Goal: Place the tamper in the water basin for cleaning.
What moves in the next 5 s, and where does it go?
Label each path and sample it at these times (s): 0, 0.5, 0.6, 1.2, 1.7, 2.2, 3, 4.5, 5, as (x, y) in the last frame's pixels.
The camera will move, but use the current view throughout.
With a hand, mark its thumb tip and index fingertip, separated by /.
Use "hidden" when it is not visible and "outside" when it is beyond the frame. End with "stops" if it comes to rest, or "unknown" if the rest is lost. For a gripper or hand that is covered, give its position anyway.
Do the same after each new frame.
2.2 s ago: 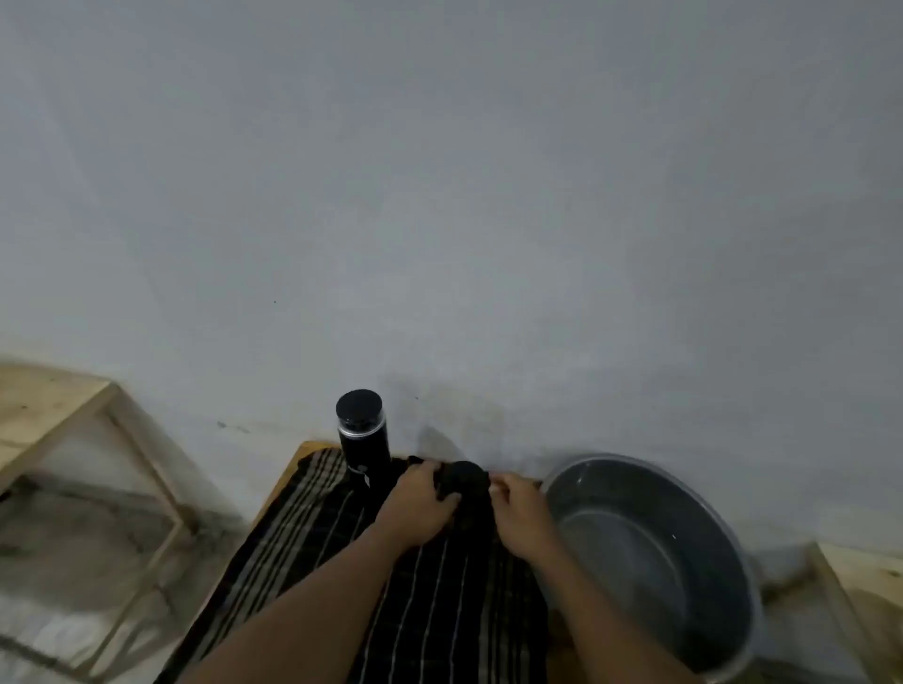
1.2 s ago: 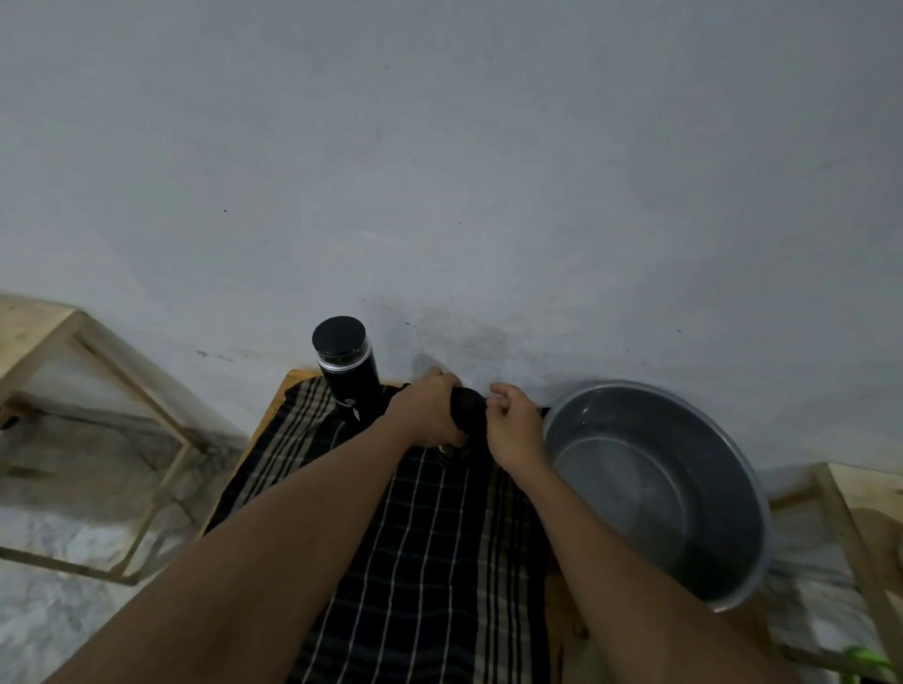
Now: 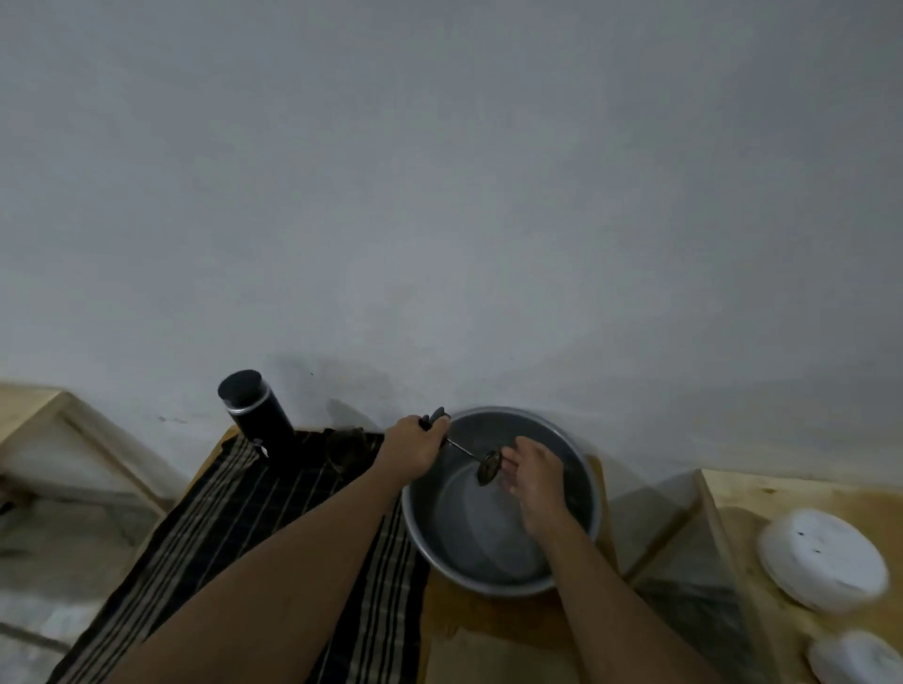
French press plunger with black lid: (457, 444) (482, 492) (486, 497) (488, 501) (489, 497) (487, 489) (478, 505) (485, 482) (500, 491)
left hand: (445, 415)/(435, 448) (459, 483)/(438, 478) (466, 490)/(441, 476) (464, 483)/(457, 489) (466, 480)/(464, 492) (464, 477)/(462, 488) (470, 477)/(472, 496) (460, 452)/(468, 470) (471, 487)/(483, 494)
right hand: (516, 447)/(502, 450) (533, 477)/(521, 479) (537, 482)/(528, 480) (544, 491)/(531, 497) (535, 487)/(520, 488) (505, 506)/(496, 505) (472, 490)/(475, 497) (519, 495)/(513, 497) (505, 518)/(495, 518)

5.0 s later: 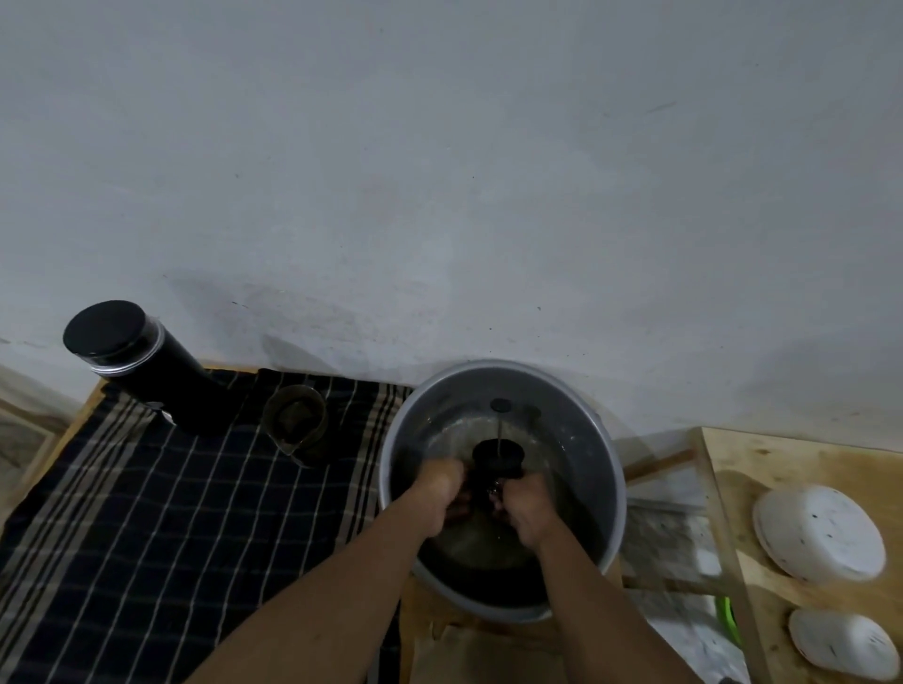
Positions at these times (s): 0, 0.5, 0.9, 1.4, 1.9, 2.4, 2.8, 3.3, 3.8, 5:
French press plunger with black lid: (497, 463) (481, 463) (483, 463) (483, 463) (483, 460) (490, 472) (487, 476) (489, 484) (497, 481) (487, 479)
left hand: (464, 461)/(476, 467) (458, 478)/(470, 479) (461, 484)/(467, 483) (457, 476)/(464, 474) (460, 478)/(467, 479) (478, 495)/(483, 490) (470, 477)/(465, 472) (465, 478)/(481, 476) (481, 474)/(488, 468) (463, 459)/(454, 456)
right hand: (498, 490)/(489, 494) (484, 483)/(472, 482) (488, 485)/(479, 485) (476, 482)/(477, 487) (498, 480)/(490, 481) (495, 480)/(491, 475) (487, 484)/(476, 486) (497, 490)/(493, 482) (508, 484)/(492, 481) (535, 463)/(522, 473)

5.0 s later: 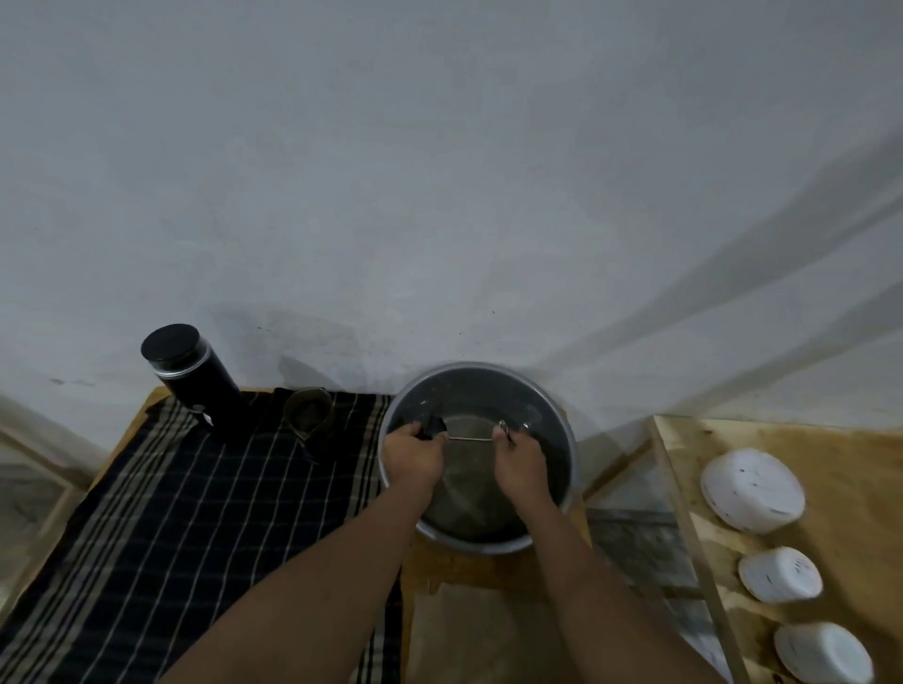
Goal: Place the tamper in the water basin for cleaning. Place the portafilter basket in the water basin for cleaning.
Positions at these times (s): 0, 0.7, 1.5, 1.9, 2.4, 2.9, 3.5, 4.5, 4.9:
French press plunger with black lid: (460, 437) (454, 425) (292, 526) (294, 533) (295, 520) stops
glass French press carafe with black frame: (312, 419) (312, 419) (312, 419) (312, 419) (314, 417) (381, 402) (462, 449) (466, 459) (472, 445)
left hand: (443, 432)/(437, 432) (435, 422)/(420, 413) (270, 524)/(249, 514) (281, 492)/(246, 486) (301, 446)/(298, 408) (371, 437)/(353, 386) (446, 469)/(441, 427) (443, 483)/(446, 441) (475, 430)/(449, 431)
right hand: (499, 429)/(490, 439) (499, 421)/(487, 442) (337, 521)/(343, 503) (331, 482)/(346, 467) (298, 402)/(326, 399) (408, 389)/(406, 395) (493, 432)/(482, 443) (492, 444)/(485, 437) (501, 406)/(496, 444)

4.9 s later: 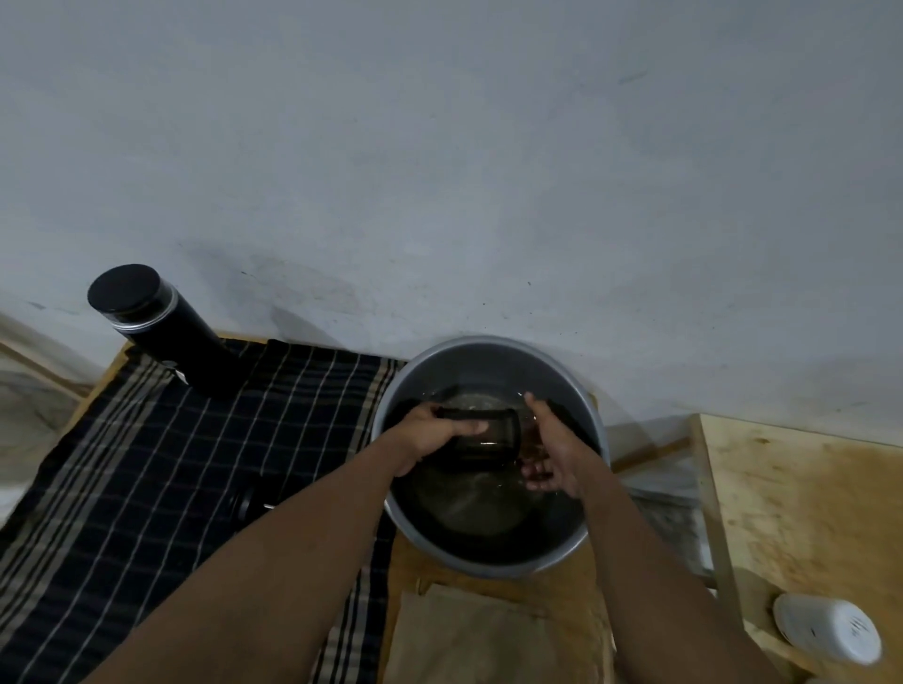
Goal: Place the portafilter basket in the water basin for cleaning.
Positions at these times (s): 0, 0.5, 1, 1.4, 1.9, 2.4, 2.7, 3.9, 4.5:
glass French press carafe with black frame: (484, 436) (480, 431) (474, 442) (472, 449) (471, 444) (483, 441) (484, 432) (492, 408) (375, 352)
left hand: (489, 426)/(459, 416) (456, 394)/(446, 420) (477, 458)/(452, 410) (463, 471)/(449, 415) (465, 468)/(450, 416) (495, 448)/(465, 427) (472, 393)/(466, 411) (501, 433)/(486, 384) (393, 367)/(352, 313)
right hand: (524, 396)/(512, 435) (519, 401)/(498, 455) (510, 419)/(498, 429) (524, 434)/(508, 433) (507, 430)/(493, 433) (501, 396)/(511, 401) (524, 406)/(509, 425) (509, 389)/(505, 385) (392, 315)/(393, 321)

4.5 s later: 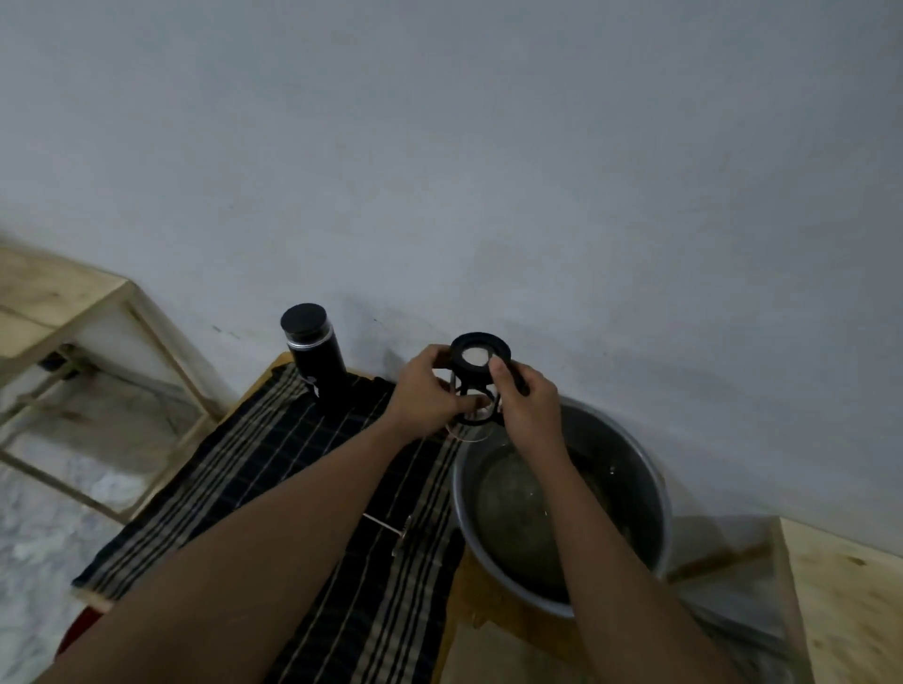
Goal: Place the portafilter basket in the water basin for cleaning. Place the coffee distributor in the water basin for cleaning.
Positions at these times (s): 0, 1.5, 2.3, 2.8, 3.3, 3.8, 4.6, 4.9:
glass French press carafe with black frame: (477, 384) (393, 439) stops
round black grinder lid: (303, 320) (303, 320) (304, 319) (308, 319) (307, 314) (301, 302) (482, 400) (534, 521)
left hand: (486, 400)/(459, 356) (313, 374)/(280, 375) (314, 335)/(288, 318) (320, 339)/(307, 335) (315, 341)/(308, 333) (311, 313)/(287, 296) (477, 399)/(469, 413) (533, 508)/(520, 507)
right hand: (494, 358)/(490, 365) (342, 333)/(356, 327) (291, 319)/(311, 317) (295, 323)/(304, 319) (297, 317)/(303, 312) (311, 270)/(313, 290) (504, 410)/(495, 427) (551, 522)/(544, 539)

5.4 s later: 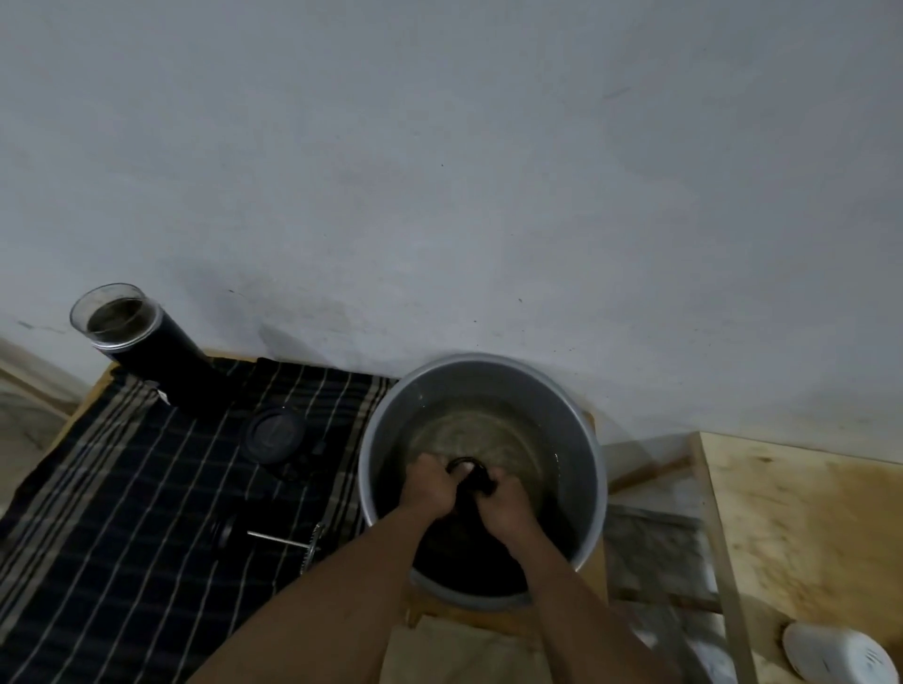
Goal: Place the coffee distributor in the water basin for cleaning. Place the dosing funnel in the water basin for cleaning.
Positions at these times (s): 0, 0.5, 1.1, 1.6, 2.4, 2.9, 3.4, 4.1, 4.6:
round black grinder lid: (468, 477) (471, 474) (470, 477) (467, 457) (474, 455) (216, 412) (148, 494) (133, 518) (133, 518)
black cylindrical coffee grinder: (159, 354) (159, 354) (159, 354) (159, 354) (159, 354) (159, 354) (159, 354) (154, 354) (95, 368)
left hand: (469, 464)/(461, 475) (466, 476)/(464, 474) (461, 460)/(454, 469) (457, 447)/(460, 442) (458, 444)/(462, 435) (220, 395)/(216, 382) (156, 494)/(157, 485) (152, 363)/(113, 329) (101, 342)/(90, 332)
right hand: (467, 489)/(469, 480) (478, 467)/(473, 475) (465, 481)/(463, 473) (468, 464)/(474, 447) (484, 447)/(485, 436) (236, 408)/(252, 398) (165, 488)/(167, 486) (174, 423)/(204, 371) (88, 465)/(148, 411)

